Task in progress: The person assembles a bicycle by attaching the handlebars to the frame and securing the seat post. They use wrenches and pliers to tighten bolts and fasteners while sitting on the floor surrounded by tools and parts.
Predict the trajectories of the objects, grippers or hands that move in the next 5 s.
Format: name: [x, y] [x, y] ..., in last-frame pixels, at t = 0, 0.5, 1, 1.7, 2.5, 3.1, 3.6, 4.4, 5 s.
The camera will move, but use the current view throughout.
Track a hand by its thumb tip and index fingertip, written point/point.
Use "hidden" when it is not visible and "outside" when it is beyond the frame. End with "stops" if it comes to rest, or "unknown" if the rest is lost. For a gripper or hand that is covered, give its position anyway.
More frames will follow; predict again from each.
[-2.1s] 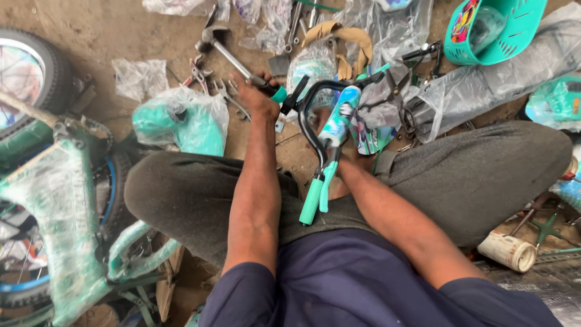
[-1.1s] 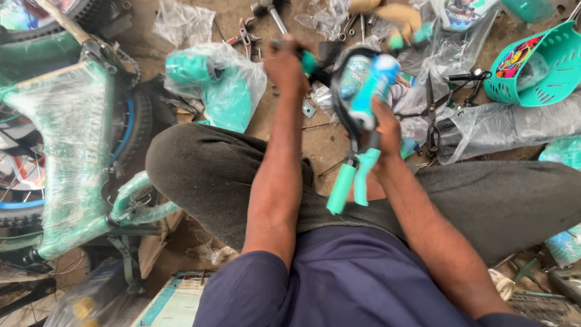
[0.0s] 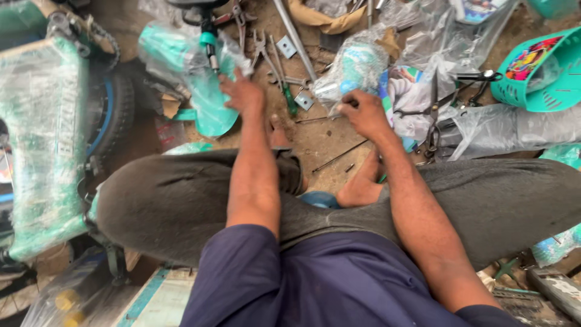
bubble-wrapped bicycle seat with post: [356, 68] [352, 71] [380, 62] [364, 92] [369, 98] [331, 148] [350, 111] [320, 101] [303, 146]
left hand: [251, 82]/[239, 69] [262, 58]/[256, 56] [363, 118]/[371, 73] [346, 107]/[355, 66] [363, 119]/[363, 82] [319, 255]/[314, 240] [339, 265]/[352, 243] [318, 226]/[310, 221] [327, 254]/[325, 245]
right hand: [339, 108]/[345, 102] [351, 110]/[368, 81] [449, 81]/[444, 67] [455, 99]/[462, 87] [373, 161]/[372, 155] [361, 312]/[367, 309] [360, 247]/[355, 233] [377, 229]/[381, 215] [350, 234]/[355, 210]

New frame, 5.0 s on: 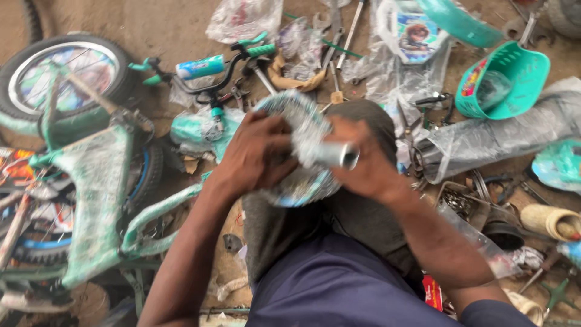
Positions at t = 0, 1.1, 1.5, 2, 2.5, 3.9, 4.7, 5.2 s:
bubble-wrapped bicycle seat with post: [298, 148] [291, 210] [313, 168] [329, 188] [308, 79] [349, 40] [358, 54] [329, 50]
printed Bazooka card: [398, 147] [398, 147] [398, 147] [398, 147] [398, 147] [398, 147] [415, 129] [475, 126]
clear plastic bag with black rods: [499, 134] [499, 134] [499, 134] [499, 134] [499, 134] [544, 193] [535, 154] [535, 154]
left hand: [296, 165]/[291, 153] [307, 212]/[324, 178] [314, 166]/[297, 152] [329, 191]/[326, 172] [294, 67]/[278, 47] [336, 46]/[323, 39] [352, 39]/[337, 32] [322, 36]/[310, 39]
right hand: [318, 160]/[316, 140] [311, 196]/[299, 180] [331, 173]/[346, 140] [350, 168]/[354, 148] [472, 179]/[470, 175] [548, 209]/[556, 212] [410, 170]/[419, 162] [398, 126]/[395, 118]

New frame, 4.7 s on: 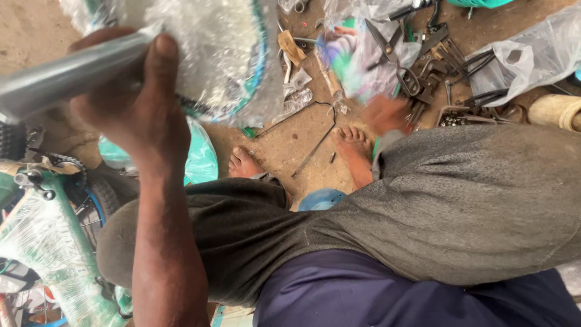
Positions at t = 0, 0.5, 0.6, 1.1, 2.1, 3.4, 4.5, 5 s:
bubble-wrapped bicycle seat with post: [195, 55] [151, 70] [95, 83] [26, 145] [197, 156] [206, 145] [204, 136] [106, 160]
printed Bazooka card: [359, 64] [438, 5] stops
left hand: [162, 46]/[142, 38] [125, 57]/[112, 70] [78, 74]/[59, 79] [55, 161]/[13, 163] [203, 188]/[187, 178] [201, 159]/[182, 153] [219, 158]/[186, 151] [110, 169]/[90, 174]
right hand: [376, 109]/[382, 94] [340, 67]/[333, 57] [308, 69]/[297, 60] [287, 2]/outside [235, 144]/[225, 129] [203, 131]/[202, 123] [224, 133]/[229, 130] [225, 127]/[227, 117]

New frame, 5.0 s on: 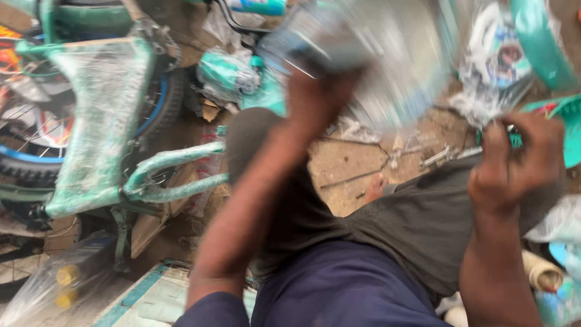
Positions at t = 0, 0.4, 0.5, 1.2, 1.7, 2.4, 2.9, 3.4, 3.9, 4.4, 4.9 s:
bubble-wrapped bicycle seat with post: [377, 59] [380, 5] outside outside outside [385, 5] [376, 50] [338, 54] [339, 73] [338, 54] [345, 63]
dark metal pliers: hidden [310, 69] [310, 69] [321, 86] [328, 96] [438, 117] [408, 122] [365, 113] [360, 131] [361, 115] [373, 118]
right hand: [477, 124]/[483, 120] [331, 112]/[335, 107] [321, 108]/[325, 101] [291, 72]/[302, 61] [316, 94]/[318, 99] [358, 139]/[368, 95] [355, 111]/[372, 77] [344, 124]/[357, 86] [346, 143]/[352, 103] [347, 131]/[352, 83] [361, 129]/[368, 88]

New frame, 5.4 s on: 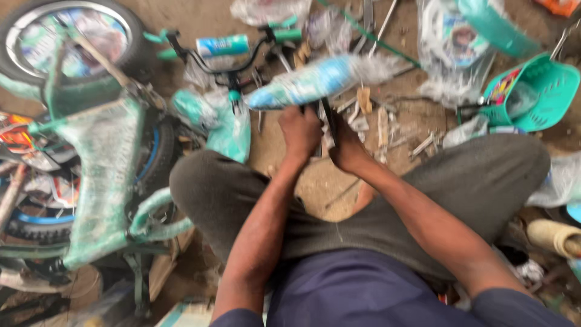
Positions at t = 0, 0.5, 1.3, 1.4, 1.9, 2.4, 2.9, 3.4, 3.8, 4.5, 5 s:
bubble-wrapped bicycle seat with post: [313, 82] [305, 68] [286, 59] [287, 62] [295, 61] [294, 71] [290, 73] [283, 63] [292, 74] [299, 71] [300, 73]
dark metal pliers: [329, 122] [327, 102] [327, 106] [324, 105] [326, 102] [322, 109] [320, 106] [319, 107] [327, 111] [326, 111] [324, 120]
left hand: [312, 101]/[315, 107] [310, 96]/[310, 104] [295, 75]/[295, 91] [296, 77]/[297, 91] [305, 81]/[311, 95] [302, 91]/[302, 96] [301, 86]/[306, 93] [298, 86]/[298, 90] [303, 82]/[306, 90] [306, 84]/[310, 97] [304, 93]/[308, 99]
right hand: [338, 141]/[329, 107] [332, 132]/[326, 104] [328, 145]/[324, 115] [330, 141]/[327, 105] [335, 132]/[331, 95] [332, 139]/[324, 106] [327, 136]/[318, 99] [329, 138]/[323, 105] [336, 140]/[332, 98] [332, 141]/[329, 98] [331, 152]/[322, 120]

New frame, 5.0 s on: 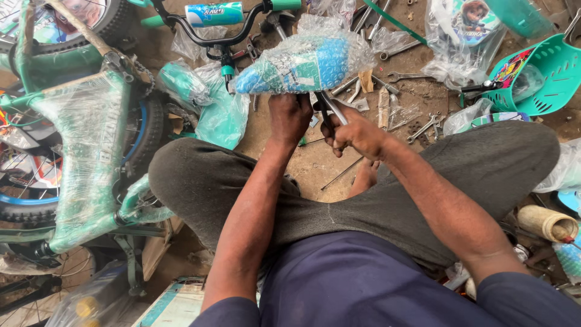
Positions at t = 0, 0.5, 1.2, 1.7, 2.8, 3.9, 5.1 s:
bubble-wrapped bicycle seat with post: [300, 66] [296, 68] [305, 68] [294, 66] [323, 100] [284, 86] [284, 86]
dark metal pliers: [324, 115] [322, 104] [330, 117] [322, 107] [337, 148] hidden hidden
white backrest in plastic bag: [468, 25] [468, 25] [468, 25] [468, 25] [476, 70] [334, 86] [334, 86]
black bracket with bolts: hidden hidden hidden hidden hidden [366, 120] [354, 120]
left hand: [304, 87]/[308, 93] [303, 81]/[304, 94] [308, 93]/[311, 98] [302, 81]/[308, 97] [309, 111]/[312, 98] [365, 132]/[365, 96] [348, 94]/[345, 104]
right hand: [330, 150]/[322, 115] [332, 136]/[325, 95] [330, 145]/[320, 109] [333, 137]/[328, 97] [417, 87]/[424, 66] [365, 128]/[368, 104] [375, 99]/[374, 102]

